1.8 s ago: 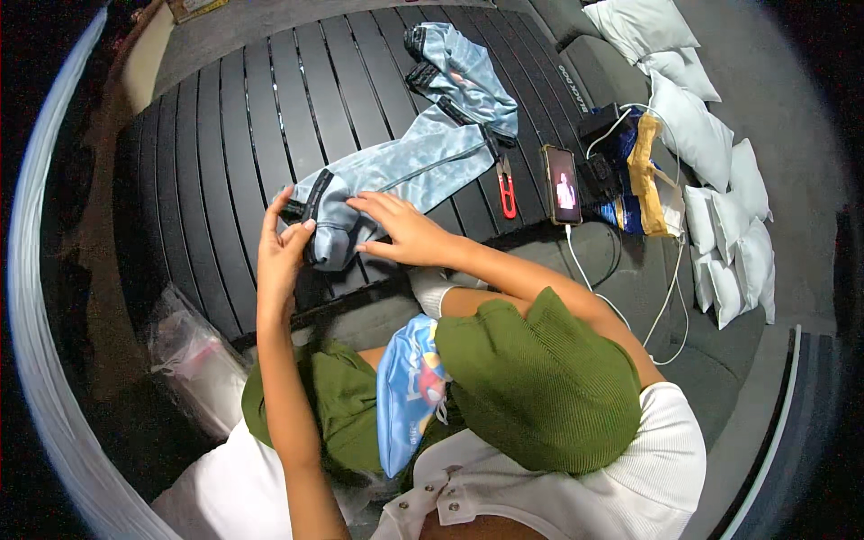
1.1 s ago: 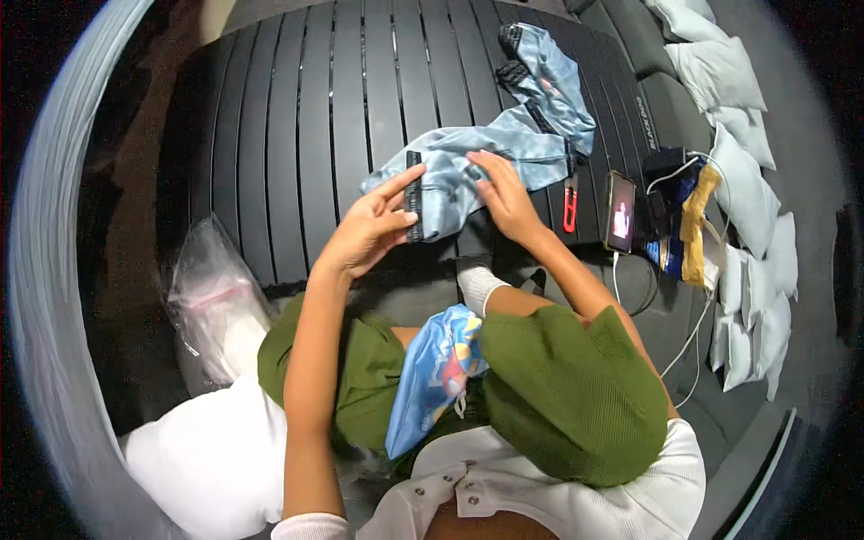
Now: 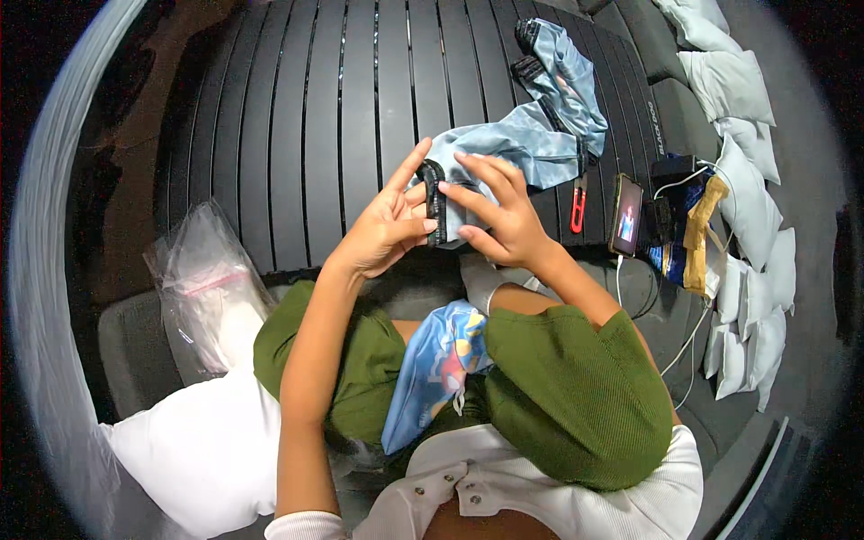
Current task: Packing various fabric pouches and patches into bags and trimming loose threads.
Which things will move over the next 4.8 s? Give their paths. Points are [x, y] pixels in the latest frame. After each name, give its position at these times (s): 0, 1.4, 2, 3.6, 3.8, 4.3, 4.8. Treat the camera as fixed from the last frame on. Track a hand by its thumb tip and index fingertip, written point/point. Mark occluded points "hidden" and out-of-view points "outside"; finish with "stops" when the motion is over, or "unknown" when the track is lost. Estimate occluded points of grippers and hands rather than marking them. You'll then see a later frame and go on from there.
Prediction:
light blue arm sleeve with black cuffs: [497, 146] [495, 163] stops
red thread snips: [579, 204] [572, 211] [572, 211] [552, 209] [550, 210] [545, 213] [542, 214]
left hand: [439, 225]/[426, 145] [431, 212]/[438, 198] [424, 203]/[427, 176] [420, 198]/[420, 172] [428, 203]/[426, 166] [412, 188]/[415, 173] [420, 196]/[421, 176]
right hand: [462, 234]/[445, 198] [566, 194]/[587, 178] [568, 193]/[585, 180] [548, 171]/[543, 165] [543, 172]/[538, 168] [538, 172]/[534, 168] [533, 175]/[529, 170]

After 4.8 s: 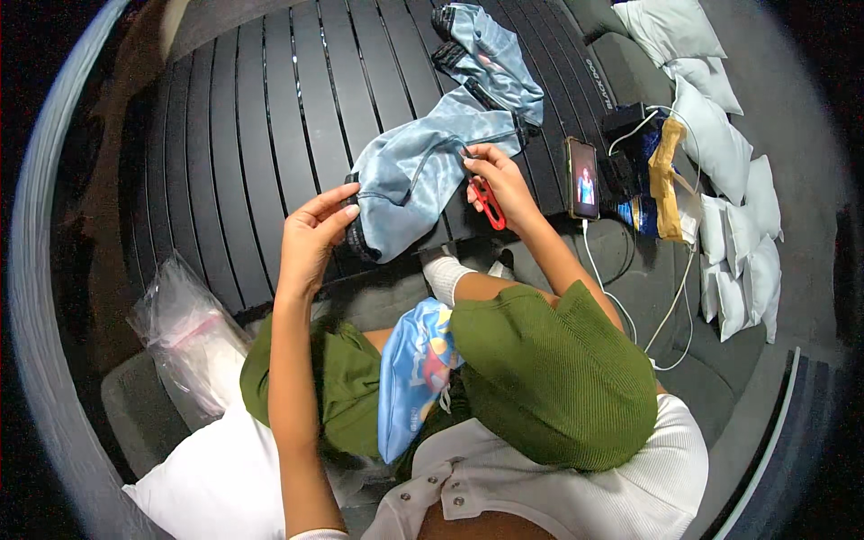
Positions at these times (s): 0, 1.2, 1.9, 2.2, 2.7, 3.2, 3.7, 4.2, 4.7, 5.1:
red thread snips: [486, 197] [403, 240] [414, 212] [413, 211] [412, 213] [426, 202] [440, 199] [429, 211] [438, 194] [435, 207]
left hand: [355, 209]/[354, 189] [378, 232]/[376, 183] [385, 231]/[383, 181] [385, 234]/[385, 184] [388, 240]/[390, 187] [394, 229]/[390, 184] [387, 224]/[378, 180] [392, 233]/[380, 175] [392, 234]/[379, 176] [382, 226]/[382, 196]
right hand: [469, 161]/[466, 156] [417, 246]/[378, 226] [402, 228]/[414, 198] [401, 229]/[416, 200] [403, 228]/[417, 204] [416, 208]/[424, 193] [423, 213]/[428, 180] [415, 235]/[435, 203] [418, 215]/[445, 200] [411, 228]/[435, 200]

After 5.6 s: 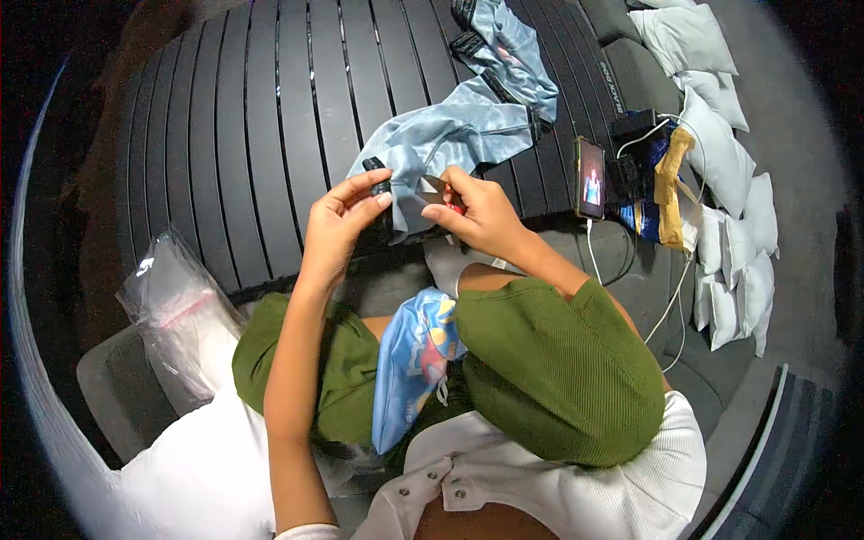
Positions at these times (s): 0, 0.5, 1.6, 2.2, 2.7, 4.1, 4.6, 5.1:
light blue arm sleeve with black cuffs: [439, 136] [439, 133] [440, 136] [438, 136] [442, 140] [322, 180] [321, 178] [337, 180]
red thread snips: [448, 198] [448, 190] [438, 206] [451, 192] hidden [463, 191] [472, 182] [476, 177]
left hand: [387, 200]/[386, 176] [385, 200]/[378, 160] [384, 200]/[379, 162] [395, 218]/[365, 141] [365, 201]/[366, 161] [398, 213]/[391, 229] [396, 220]/[395, 228] [380, 202]/[398, 220]
right hand: [423, 215]/[446, 194] [433, 203]/[450, 193] [417, 221]/[439, 198] [429, 202]/[453, 191] [527, 122]/[549, 128] [431, 231]/[466, 202] [441, 222]/[474, 195] [443, 219]/[475, 193]

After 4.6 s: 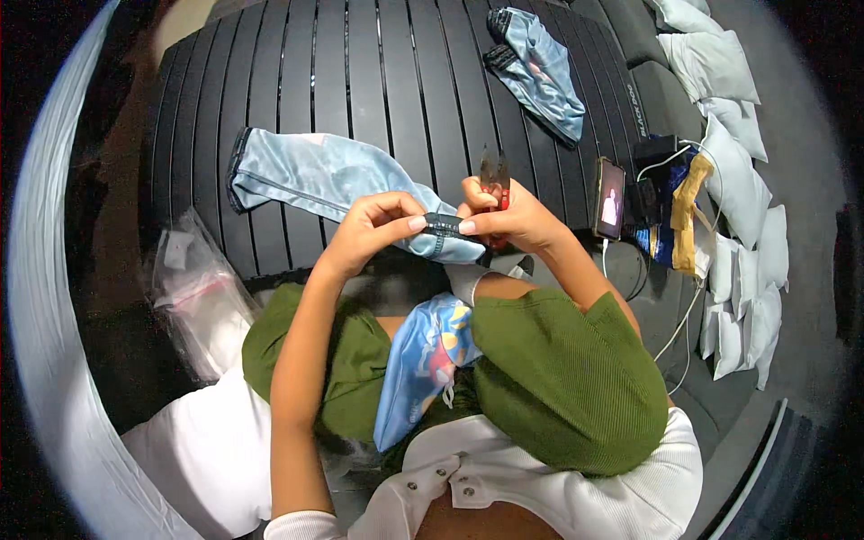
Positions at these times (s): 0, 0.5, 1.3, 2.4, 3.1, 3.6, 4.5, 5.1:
light blue arm sleeve with black cuffs: [351, 175] [366, 179] stops
red thread snips: [497, 193] [501, 189] [501, 175] [492, 184] [495, 183] [509, 171] [479, 217] [472, 220]
left hand: [420, 223]/[419, 231] [406, 204]/[422, 223] [433, 231]/[440, 224] [436, 222]/[442, 222] [439, 223]/[445, 204] [439, 226]/[443, 205] [438, 229]/[444, 196] [439, 234]/[448, 202]
right hand: [464, 229]/[498, 206] [466, 226]/[499, 204] [455, 197]/[497, 190] [450, 200]/[488, 193] [450, 197]/[488, 194] [456, 191]/[494, 187] [474, 227]/[499, 219] [459, 237]/[485, 225]

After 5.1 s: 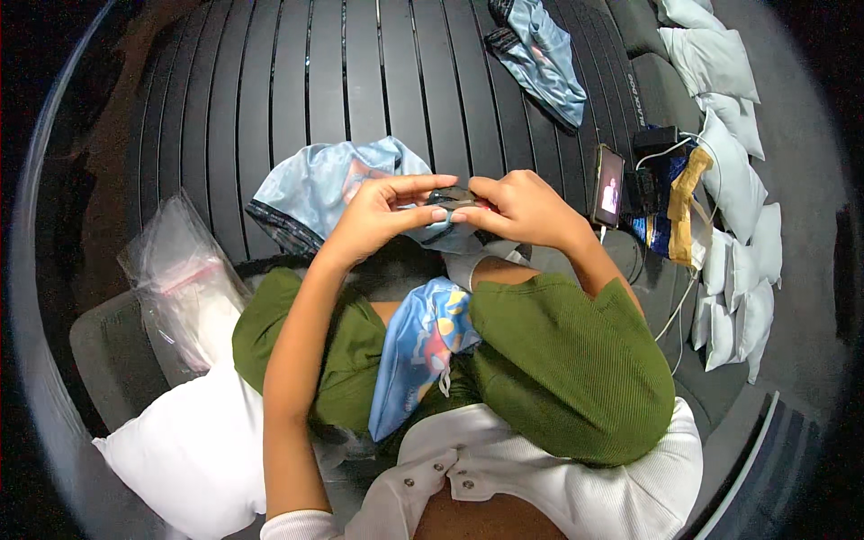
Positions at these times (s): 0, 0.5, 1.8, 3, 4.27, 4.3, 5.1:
light blue arm sleeve with black cuffs: [365, 163] [363, 165] [363, 168] [411, 170] [410, 168] [409, 167] [400, 171]
red thread snips: [473, 202] [470, 202] [462, 206] [573, 112] [549, 131] stops
left hand: [439, 216]/[448, 183] [441, 219]/[449, 187] [439, 227]/[454, 189] [348, 235]/[324, 256] [288, 126]/[262, 112] [287, 124]/[262, 110] [261, 131]/[265, 144]
right hand: [460, 219]/[486, 207] [460, 218]/[489, 204] [453, 221]/[479, 204] [550, 116]/[544, 108] [524, 132]/[523, 126] stops

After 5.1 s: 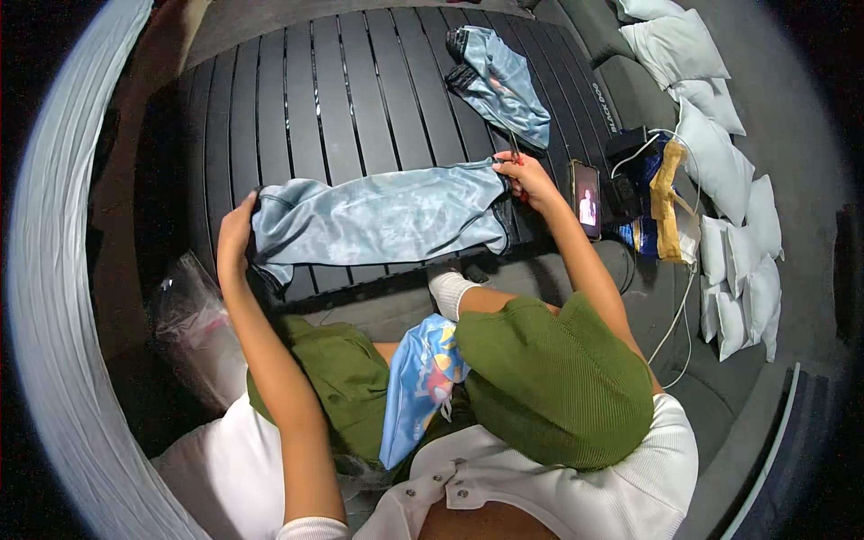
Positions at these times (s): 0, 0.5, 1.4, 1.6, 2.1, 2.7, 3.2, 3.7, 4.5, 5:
light blue arm sleeve with black cuffs: [382, 219] [373, 221] [347, 138] [352, 159] [359, 170] [364, 170] [357, 180] [363, 173] [317, 191] [426, 194]
red thread snips: [517, 159] [518, 153] hidden hidden hidden hidden [524, 167] [526, 174] stops
left hand: [251, 193]/[257, 204] [244, 191]/[251, 198] [221, 225]/[228, 225] [230, 228]/[227, 207] [252, 257]/[248, 215] [237, 277]/[240, 236] [213, 272]/[209, 235] [305, 209]/[308, 183] [393, 225]/[391, 212] [539, 331]/[556, 316]
right hand: [493, 166]/[495, 159] [507, 157]/[507, 148] [520, 129]/[520, 124] [525, 143]/[524, 138] [532, 158]/[531, 155] [522, 173]/[521, 165] [518, 176]/[532, 166] [469, 180]/[482, 183] [394, 209]/[380, 206] [361, 113]/[329, 121]

